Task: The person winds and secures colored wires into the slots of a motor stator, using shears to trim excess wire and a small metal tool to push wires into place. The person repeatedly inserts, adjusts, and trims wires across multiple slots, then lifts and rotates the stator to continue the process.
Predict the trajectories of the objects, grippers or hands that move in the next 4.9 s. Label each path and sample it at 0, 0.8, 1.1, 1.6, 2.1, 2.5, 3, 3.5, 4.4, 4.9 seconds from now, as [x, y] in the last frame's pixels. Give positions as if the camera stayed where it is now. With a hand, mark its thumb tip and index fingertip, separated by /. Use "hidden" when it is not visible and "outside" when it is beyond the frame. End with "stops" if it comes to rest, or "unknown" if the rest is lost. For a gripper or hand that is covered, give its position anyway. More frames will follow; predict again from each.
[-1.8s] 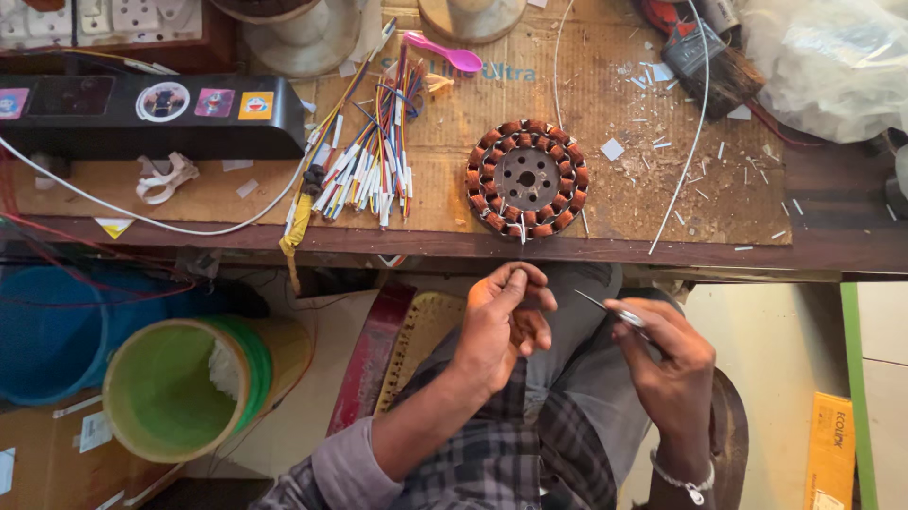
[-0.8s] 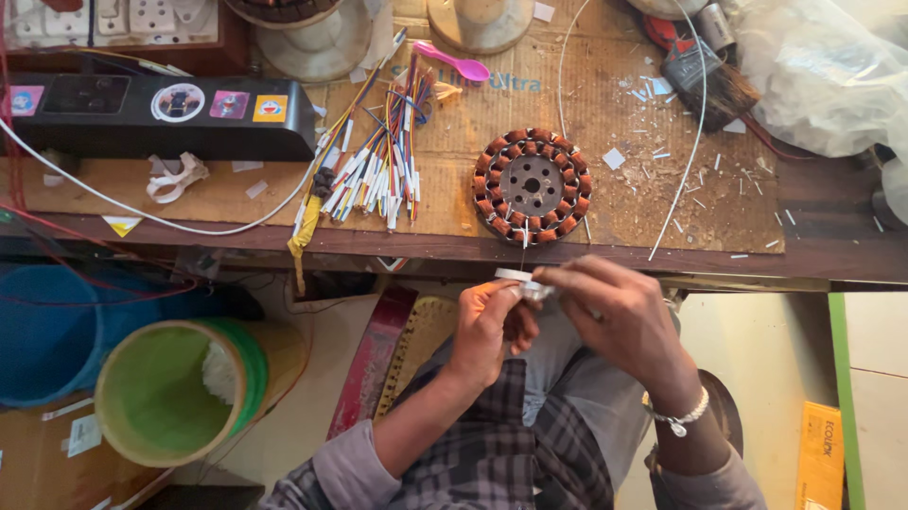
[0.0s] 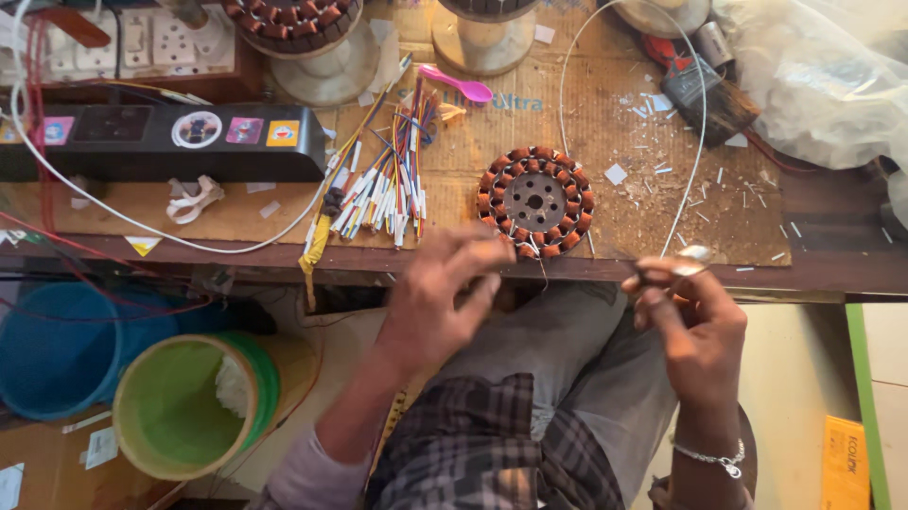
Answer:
steel scissors: [660, 276] [640, 216] [651, 283] [561, 310] [517, 303] [577, 313] [566, 322] [521, 312] [568, 339] [597, 346]
left hand: [489, 284]/[497, 255] [515, 260]/[514, 214] [528, 260]/[528, 243] [504, 299]/[502, 297] [495, 304]/[500, 310] [525, 309]/[529, 277] [491, 291]/[488, 288] [484, 302]/[493, 320] [502, 298]/[498, 293] [532, 291]/[530, 283]
right hand: [648, 287]/[646, 261] [647, 180]/[651, 143] [658, 270]/[663, 242] [558, 321]/[556, 303] [537, 314]/[528, 289] [569, 317]/[571, 300] [558, 328]/[559, 309] [528, 316]/[525, 295] [559, 347]/[554, 330] [587, 351]/[581, 333]

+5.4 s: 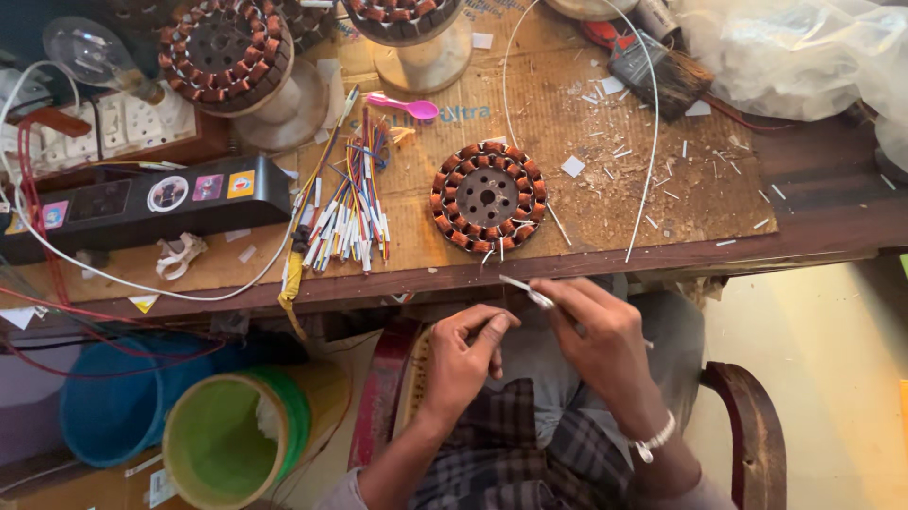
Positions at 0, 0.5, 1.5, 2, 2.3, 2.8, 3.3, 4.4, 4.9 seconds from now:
steel scissors: [536, 295] [486, 318] [637, 330] [598, 351] [605, 354] [619, 349] [537, 312] [391, 326] [559, 185]
left hand: [503, 316]/[515, 324] [496, 311]/[512, 322] [433, 259]/[434, 241] [457, 205]/[442, 160] [496, 274]/[492, 237] [494, 278]/[488, 274] [466, 312]/[478, 327] [462, 321]/[479, 334] [156, 280]/[155, 285]
right hand: [544, 301]/[538, 279] [532, 314]/[516, 294] [614, 326]/[609, 309] [568, 352]/[560, 338] [582, 352]/[574, 341] [587, 343]/[578, 328] [530, 310]/[526, 293] [496, 314]/[477, 292] [595, 184]/[600, 138]

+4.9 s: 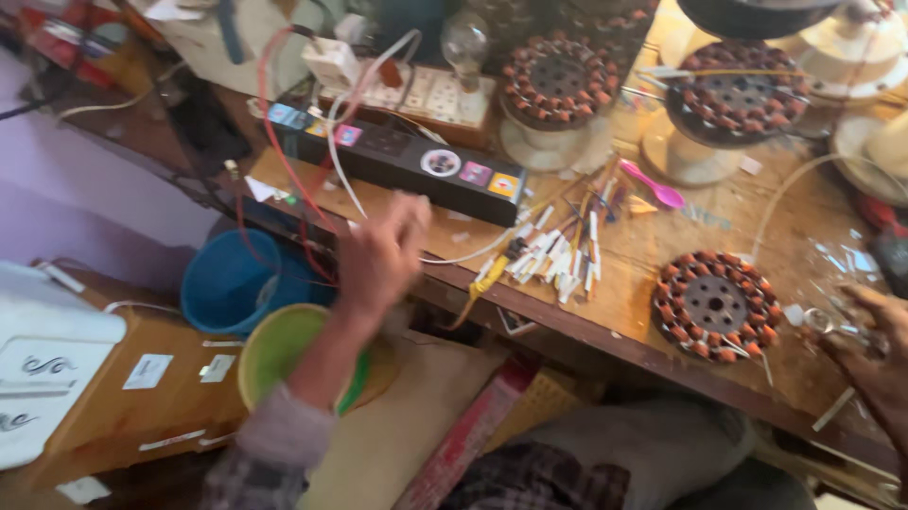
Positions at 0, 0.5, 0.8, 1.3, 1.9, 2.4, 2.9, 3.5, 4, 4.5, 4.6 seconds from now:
steel scissors: [848, 329] [901, 343] stops
small bunch of colored lead wires with white sleeves: [423, 130] [423, 130] [412, 100] [523, 314] [579, 384] [576, 391] [584, 385] [628, 392] [627, 409] [636, 439] [646, 413]
left hand: [424, 211]/[418, 214] [352, 108]/[354, 115] [345, 89]/[354, 81] [500, 275]/[535, 247] [592, 346]/[601, 328] [602, 390]/[615, 390] [608, 377]/[617, 378] [647, 429]/[660, 414] [650, 425]/[657, 402] [658, 452]/[657, 387] [650, 429]/[643, 380]
right hand: [818, 336]/[852, 297] [805, 317]/[831, 286] [819, 313]/[846, 285] [689, 455]/[657, 410] [601, 428]/[590, 412] [600, 437]/[598, 425] [630, 453]/[617, 432] [648, 438]/[650, 438] [673, 439]/[682, 426] [668, 442]/[669, 435] [694, 447]/[697, 437]

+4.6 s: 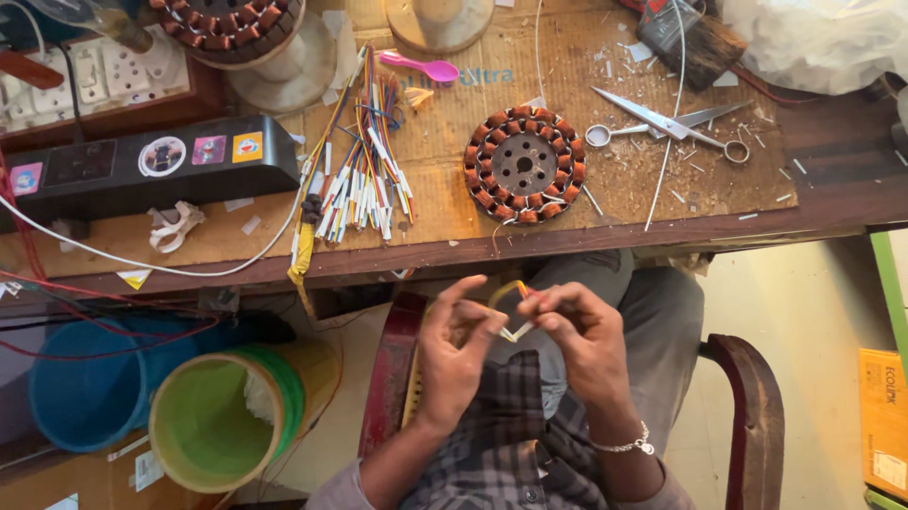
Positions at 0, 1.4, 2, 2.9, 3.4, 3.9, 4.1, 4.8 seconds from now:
small bunch of colored lead wires with white sleeves: [508, 300] [519, 365] [617, 352] [631, 317] [598, 320] [552, 296] [558, 276] [563, 212]
left hand: [502, 320]/[480, 279] [509, 360]/[505, 358] [615, 365]/[616, 351] [616, 322]/[621, 312] [598, 328]/[600, 317] [543, 300]/[545, 291] [549, 283]/[555, 273] [557, 213]/[555, 198]
right hand: [540, 315]/[541, 303] [639, 335]/[641, 329] [629, 347]/[639, 344] [636, 318]/[639, 309] [599, 316]/[604, 307] [665, 359]/[660, 352] [591, 285]/[591, 272] [582, 229]/[588, 218]

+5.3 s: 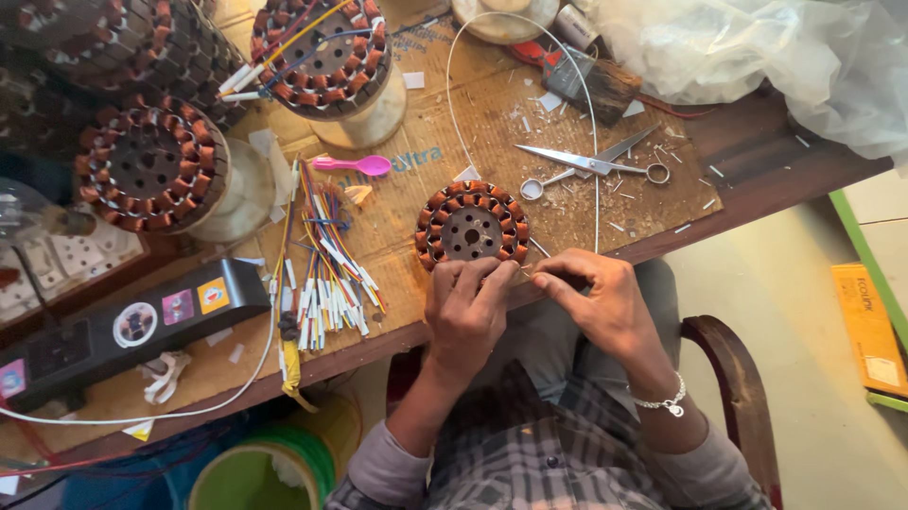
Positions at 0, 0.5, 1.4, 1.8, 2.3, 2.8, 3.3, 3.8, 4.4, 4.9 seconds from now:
right hand: [543, 279]/[542, 272] [541, 283]/[541, 276] [542, 284]/[545, 275] [540, 278]/[540, 266] [537, 268]/[536, 256] [527, 257]/[528, 246] [528, 253]/[529, 243] [524, 273]/[528, 259] [537, 253]/[540, 243] [529, 265]/[531, 255]

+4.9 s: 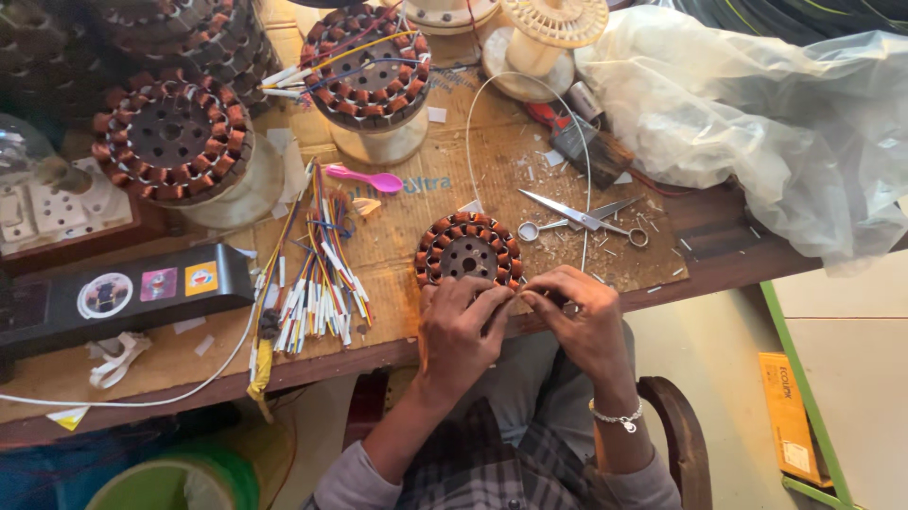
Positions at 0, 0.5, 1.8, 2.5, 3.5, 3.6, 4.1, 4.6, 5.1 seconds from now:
small bunch of colored lead wires with white sleeves: [516, 293] [509, 297] [506, 301] stops
left hand: [510, 305]/[509, 289] [502, 305]/[498, 294] [496, 303]/[492, 293] [501, 313]/[500, 299] stops
right hand: [526, 294]/[529, 285] [517, 290]/[521, 281] [516, 307]/[521, 296] [510, 296]/[513, 285] [517, 324]/[521, 293] [520, 322]/[521, 292] [523, 320]/[521, 292] [526, 316]/[521, 291] [528, 314]/[520, 291]

